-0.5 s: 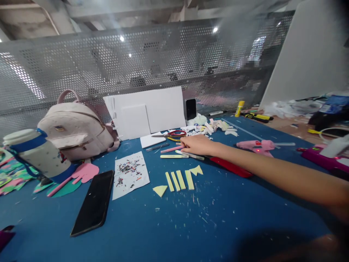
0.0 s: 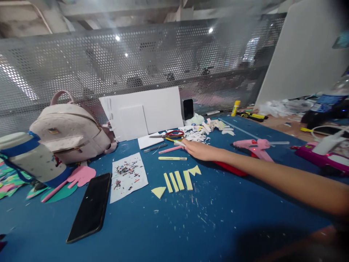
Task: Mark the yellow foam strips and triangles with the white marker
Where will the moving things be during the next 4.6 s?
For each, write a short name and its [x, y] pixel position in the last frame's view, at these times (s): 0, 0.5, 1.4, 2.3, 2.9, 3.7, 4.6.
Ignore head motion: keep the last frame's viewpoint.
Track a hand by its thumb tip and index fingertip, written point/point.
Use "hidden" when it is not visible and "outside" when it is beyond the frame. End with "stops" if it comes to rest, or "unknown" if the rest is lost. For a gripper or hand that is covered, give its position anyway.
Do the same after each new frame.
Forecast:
white marker with green tip: [181, 144] [184, 143] [192, 140] [201, 194] [207, 208] [208, 213] [205, 203]
yellow foam triangle: [159, 192] [159, 192] [175, 209] [181, 217] stops
right hand: [183, 154]/[181, 150] [180, 152]/[179, 148] [180, 145]/[177, 141] [190, 201]/[196, 205] [194, 213]/[194, 215] [198, 220]/[197, 222] [193, 210]/[198, 215]

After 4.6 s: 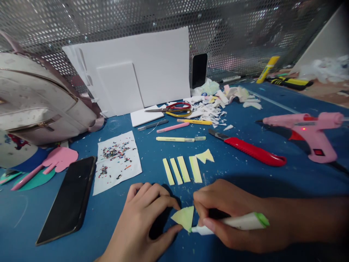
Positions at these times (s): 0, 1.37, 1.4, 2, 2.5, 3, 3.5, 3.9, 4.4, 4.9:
white marker with green tip: [231, 224] [228, 205] [229, 208] [232, 209] [234, 210] [234, 207] [225, 213] [224, 210] [227, 216] [226, 213]
right hand: [205, 221]/[212, 228] [201, 202]/[213, 212] [201, 201]/[214, 212] [203, 202]/[216, 214] [205, 202]/[218, 214] [207, 199]/[221, 213] [198, 212]/[209, 217] [199, 209]/[211, 216] [202, 217]/[214, 225] [199, 208]/[212, 217]

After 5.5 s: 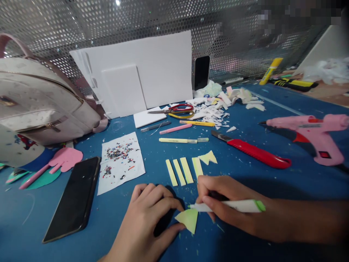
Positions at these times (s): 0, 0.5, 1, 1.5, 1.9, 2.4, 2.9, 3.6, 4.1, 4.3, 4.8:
white marker with green tip: [228, 207] [231, 210] [235, 212] [239, 228] [234, 222] [239, 233] [246, 237] [252, 231] [260, 228] [263, 230] [262, 233]
yellow foam triangle: [189, 219] [189, 220] [189, 220] [189, 219] [189, 220] [189, 219] [190, 220] [190, 219] [156, 181] [157, 179] [159, 175]
left hand: [182, 220]/[184, 213] [182, 220]/[184, 212] [181, 220]/[183, 212] [182, 221]/[183, 213] [182, 220]/[183, 213] [181, 218]/[183, 212] [181, 218]/[183, 212] [184, 220]/[185, 213] [149, 180]/[153, 176] [153, 178]/[154, 174] [167, 176]/[167, 141]
right hand: [202, 201]/[216, 214] [204, 198]/[217, 214] [206, 201]/[220, 215] [210, 218]/[221, 230] [208, 218]/[215, 226] [212, 224]/[216, 232] [216, 221]/[219, 231] [220, 218]/[221, 228] [233, 218]/[231, 226] [235, 220]/[235, 230] [235, 219]/[231, 232]

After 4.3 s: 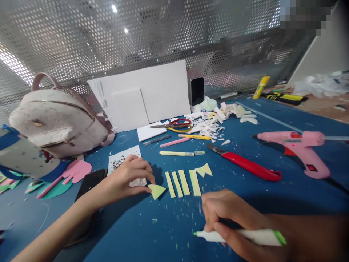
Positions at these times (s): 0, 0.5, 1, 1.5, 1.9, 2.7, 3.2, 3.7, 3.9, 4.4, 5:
white marker with green tip: [241, 236] [241, 238] [235, 219] [222, 226] [225, 230] [228, 246] [230, 243] [227, 242] [223, 229] [220, 218] [221, 221]
yellow foam strip: [170, 185] [170, 185] [175, 194] [189, 231] [189, 230] [189, 234] [189, 236] stops
left hand: [153, 190]/[154, 186] [165, 187]/[165, 155] [174, 205]/[167, 160] [197, 257]/[178, 184] [198, 257]/[179, 185] outside/[182, 188] outside/[182, 190] outside/[182, 190] outside/[183, 191] outside/[181, 188] outside/[181, 188]
right hand: [219, 227]/[218, 235] [220, 226]/[215, 238] [212, 209]/[214, 220] [200, 221]/[201, 225] [204, 223]/[204, 232] [204, 239]/[206, 248] [205, 238]/[209, 247] [204, 232]/[207, 240] [201, 220]/[207, 227] [199, 209]/[205, 212] [199, 212]/[205, 218]

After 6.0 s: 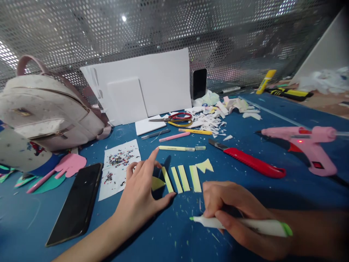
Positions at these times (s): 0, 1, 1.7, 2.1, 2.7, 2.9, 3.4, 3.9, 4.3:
white marker with green tip: [241, 225] [239, 219] [240, 221] [239, 220] [239, 221] [239, 218] [224, 220] [234, 244] [235, 258]
yellow foam triangle: [158, 183] [154, 186] [157, 195] [157, 195] [158, 185] stops
yellow foam strip: [177, 180] [177, 180] [177, 180] [177, 180] [177, 180] [179, 182] [190, 226] stops
left hand: [168, 187]/[159, 150] [149, 187]/[149, 157] [154, 199]/[152, 158] [154, 193]/[152, 159] [175, 196]/[169, 150] [177, 191]/[171, 147] [185, 243]/[183, 181] [185, 243]/[181, 181] [201, 256]/[181, 182]
right hand: [218, 212]/[215, 219] [216, 211]/[213, 215] [217, 212]/[212, 217] [215, 212]/[210, 214] [215, 215]/[213, 218] [215, 209]/[215, 217] [200, 211]/[214, 219] [205, 230]/[214, 243] [205, 245]/[213, 255]

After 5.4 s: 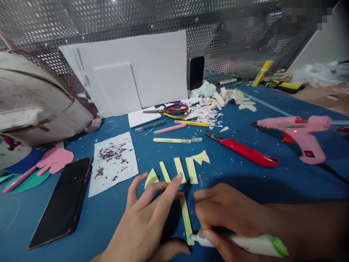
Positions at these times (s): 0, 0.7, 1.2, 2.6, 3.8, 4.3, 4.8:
white marker with green tip: [240, 242] [235, 191] [238, 193] [214, 215] [230, 232] [232, 233] [225, 226]
yellow foam strip: [187, 220] [192, 228] [185, 222] [181, 232] [187, 241] stops
left hand: [199, 250]/[181, 177] [187, 240]/[183, 177] [170, 239]/[187, 178] [163, 210]/[170, 168] [164, 210]/[173, 169] [164, 210]/[174, 171] [165, 212]/[173, 172]
right hand: [204, 228]/[213, 244] [210, 177]/[215, 194] [215, 184]/[218, 199] [191, 218]/[200, 219] [206, 243]/[219, 243] [206, 243]/[218, 244] [203, 238]/[216, 236]

